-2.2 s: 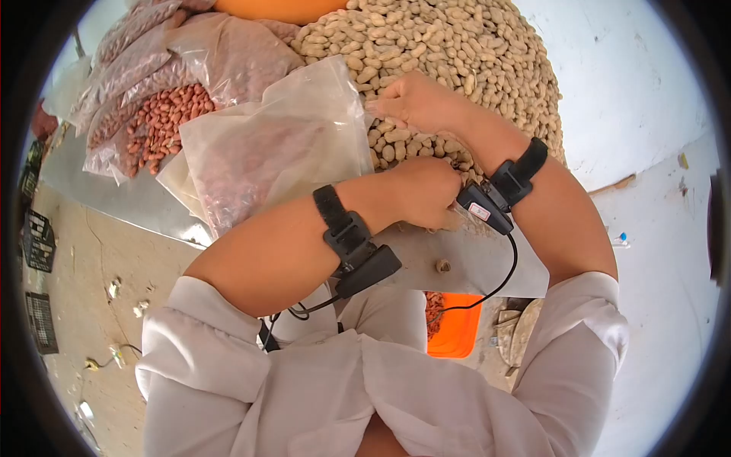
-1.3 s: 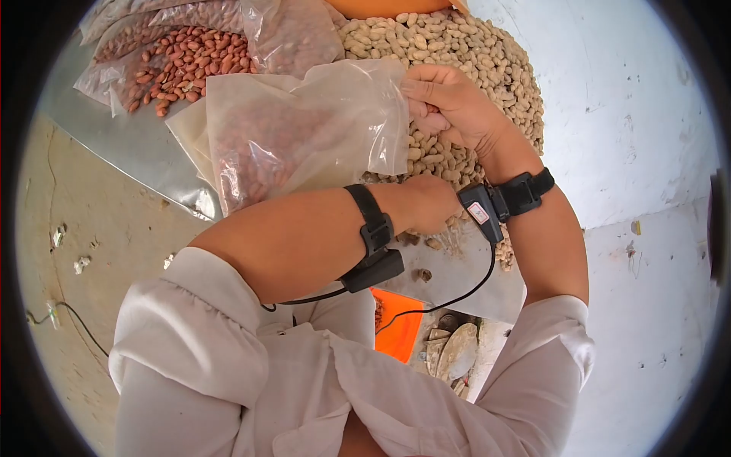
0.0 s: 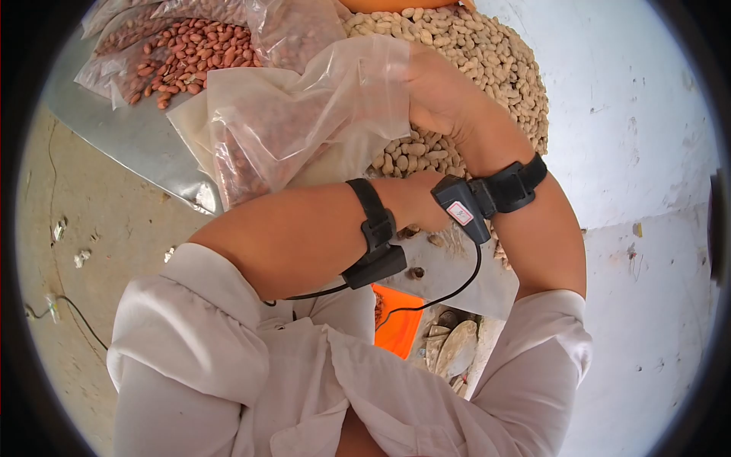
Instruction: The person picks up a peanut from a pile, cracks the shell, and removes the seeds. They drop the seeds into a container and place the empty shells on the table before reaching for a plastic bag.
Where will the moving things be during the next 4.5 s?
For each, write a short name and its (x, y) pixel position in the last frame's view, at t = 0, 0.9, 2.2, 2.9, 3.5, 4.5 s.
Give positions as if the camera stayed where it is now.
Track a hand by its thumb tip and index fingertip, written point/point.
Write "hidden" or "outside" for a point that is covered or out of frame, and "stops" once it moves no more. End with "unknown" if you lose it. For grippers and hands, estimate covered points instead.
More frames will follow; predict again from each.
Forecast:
clear plastic bag of peanut kernels: (304, 117) (328, 114) stops
left hand: (445, 219)/(452, 214) (474, 179)/(476, 180) (483, 183)/(483, 173) (481, 189)/(478, 187) (486, 182)/(486, 178) (483, 176)/(485, 175)
right hand: (363, 65)/(340, 61) (463, 221)/(462, 211) (487, 188)/(484, 180) (483, 198)/(479, 174) (492, 193)/(483, 184) (492, 187)/(478, 200)

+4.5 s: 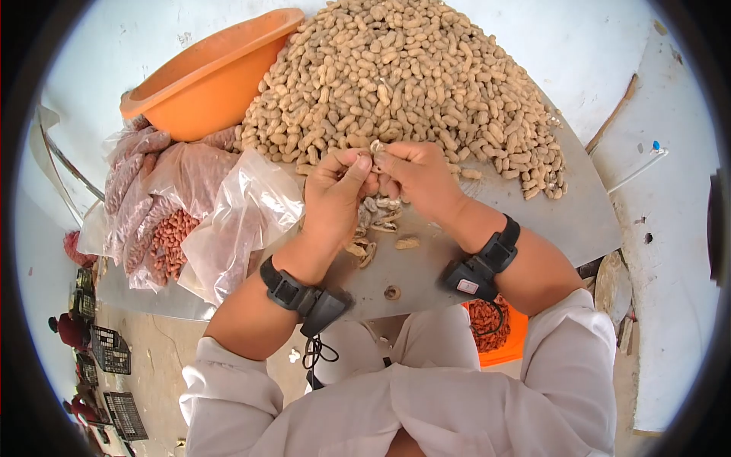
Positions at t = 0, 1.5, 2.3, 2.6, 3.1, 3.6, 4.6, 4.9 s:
tan peanut pod: hidden (386, 187) (383, 152) (374, 157) (368, 159) (368, 157) (381, 152) (384, 150)
left hand: (363, 159)/(369, 155) (365, 177)/(377, 184) (369, 166)/(377, 154) (365, 166)/(369, 154) (363, 160)/(366, 152) (363, 160)/(369, 156) (374, 173)/(379, 158) (376, 173)/(383, 160)
right hand: (380, 159)/(382, 182) (408, 192)/(408, 190) (399, 153)/(386, 145) (388, 155)/(380, 150) (377, 166)/(372, 162) (374, 163)/(371, 164) (392, 141)/(379, 155) (391, 145)/(379, 155)

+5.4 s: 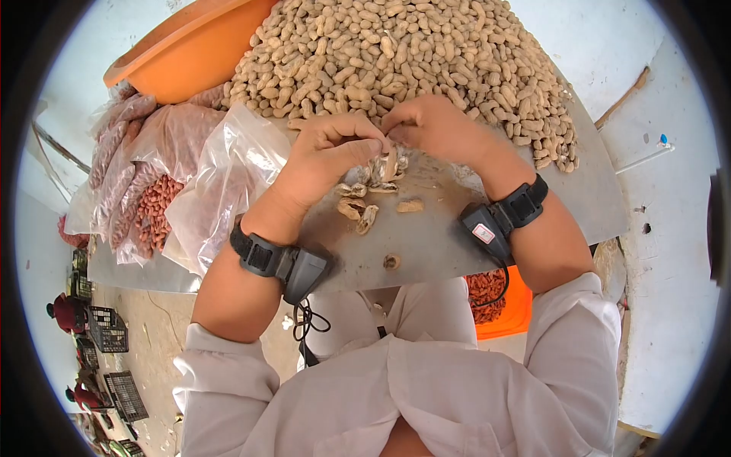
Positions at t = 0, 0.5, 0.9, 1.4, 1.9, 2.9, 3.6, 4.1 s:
tan peanut pod: hidden hidden (380, 92) (371, 107) (367, 113) (374, 105) (378, 120) hidden
left hand: (379, 143)/(386, 146) (369, 120)/(379, 116) (371, 113)/(381, 112) (364, 113)/(365, 100) (372, 115)/(383, 120) (360, 104)/(375, 103) (379, 133)/(386, 109) (358, 112)/(375, 125)
right hand: (395, 131)/(388, 126) (390, 138)/(386, 128) (389, 96)/(375, 94) (387, 104)/(371, 101) (369, 117)/(362, 119) (383, 110)/(365, 95) (385, 106)/(376, 103) (401, 126)/(397, 127)

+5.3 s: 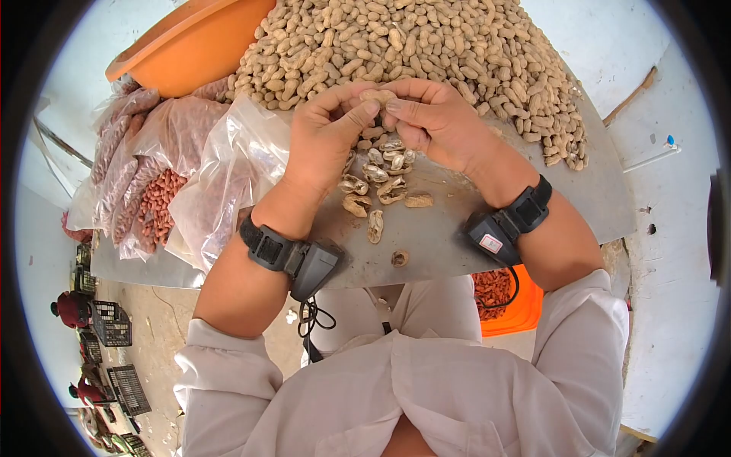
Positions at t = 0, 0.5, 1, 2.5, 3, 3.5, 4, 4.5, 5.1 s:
tan peanut pod: (378, 97) (374, 97) (377, 95) (386, 98) (400, 160) hidden hidden hidden hidden
handful of red peanut kernels: hidden hidden (412, 122) (404, 128) (334, 115) (276, 110) hidden hidden hidden
left hand: (375, 103)/(376, 86) (376, 104)/(379, 94) (378, 105)/(378, 86) (382, 109)/(379, 92) (420, 189)/(429, 152) (413, 208)/(421, 165) (400, 154)/(406, 131) (360, 107)/(363, 90) (383, 116)/(383, 101)
right hand: (392, 101)/(378, 95) (390, 102)/(379, 109) (403, 81)/(388, 96) (386, 103)/(382, 109) (437, 61)/(429, 62) (253, 107)/(256, 112) (300, 32)/(295, 42) (410, 114)/(399, 102) (391, 110)/(386, 99)

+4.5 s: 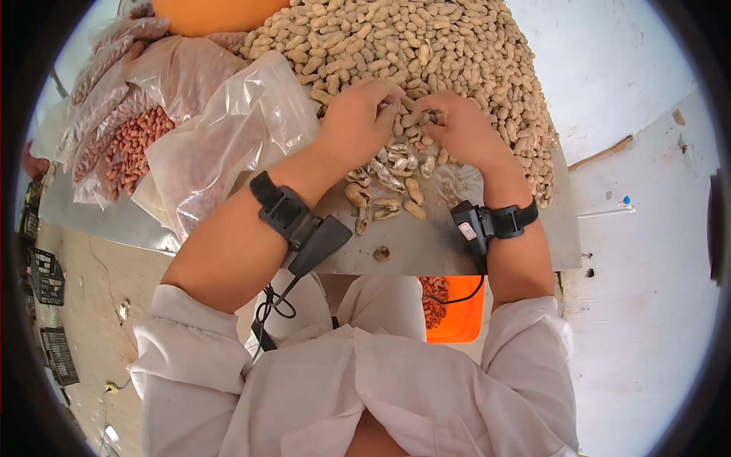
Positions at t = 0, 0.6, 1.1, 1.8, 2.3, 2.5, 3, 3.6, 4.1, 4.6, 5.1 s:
tan peanut pod: hidden (417, 114) (413, 106) (412, 97) (414, 110) (414, 108) (425, 158) hidden hidden hidden hidden
left hand: (392, 106)/(399, 92) (410, 121)/(411, 107) (409, 121)/(403, 124) (407, 107)/(408, 101) (409, 120)/(414, 105) (408, 118)/(411, 102) (419, 160)/(425, 150) (411, 130)/(415, 122) (412, 124)/(413, 113) (416, 118)/(418, 112) (416, 123)/(417, 122)
right hand: (427, 126)/(420, 112) (422, 118)/(418, 107) (419, 109)/(408, 105) (434, 100)/(418, 90) (423, 111)/(410, 102) (423, 112)/(411, 104) (439, 121)/(427, 111) (429, 125)/(428, 117) (435, 113)/(436, 109) (429, 105)/(421, 103) (421, 114)/(417, 113)

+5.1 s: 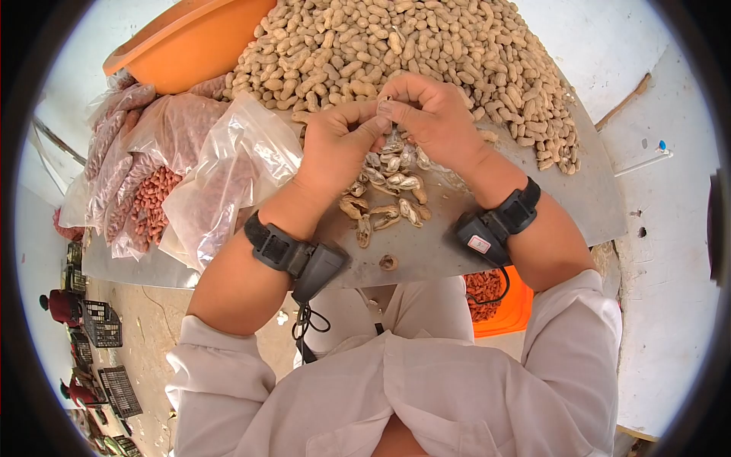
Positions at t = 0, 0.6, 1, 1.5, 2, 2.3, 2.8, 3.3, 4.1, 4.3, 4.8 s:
tan peanut pod: (384, 110) (379, 91) (395, 107) (392, 124) hidden hidden hidden hidden hidden hidden hidden
tan peanut pod: hidden hidden hidden hidden hidden (399, 102) (375, 96) (372, 105) (387, 98) stops
left hand: (387, 119)/(391, 117) (378, 105)/(383, 98) (386, 122)/(391, 100) (391, 134)/(391, 125) (383, 126)/(381, 132) (387, 129)/(387, 126) (376, 99)/(385, 94) (376, 108)/(383, 114) (388, 105)/(397, 109) (393, 110)/(398, 108) (386, 113)/(384, 89)
right hand: (387, 109)/(386, 108) (396, 90)/(382, 88) (396, 101)/(379, 97) (415, 104)/(408, 101) (403, 106)/(397, 91) (402, 103)/(397, 95) (388, 96)/(377, 91) (374, 104)/(358, 98) (400, 95)/(370, 98) (402, 94)/(377, 96) (404, 87)/(388, 102)

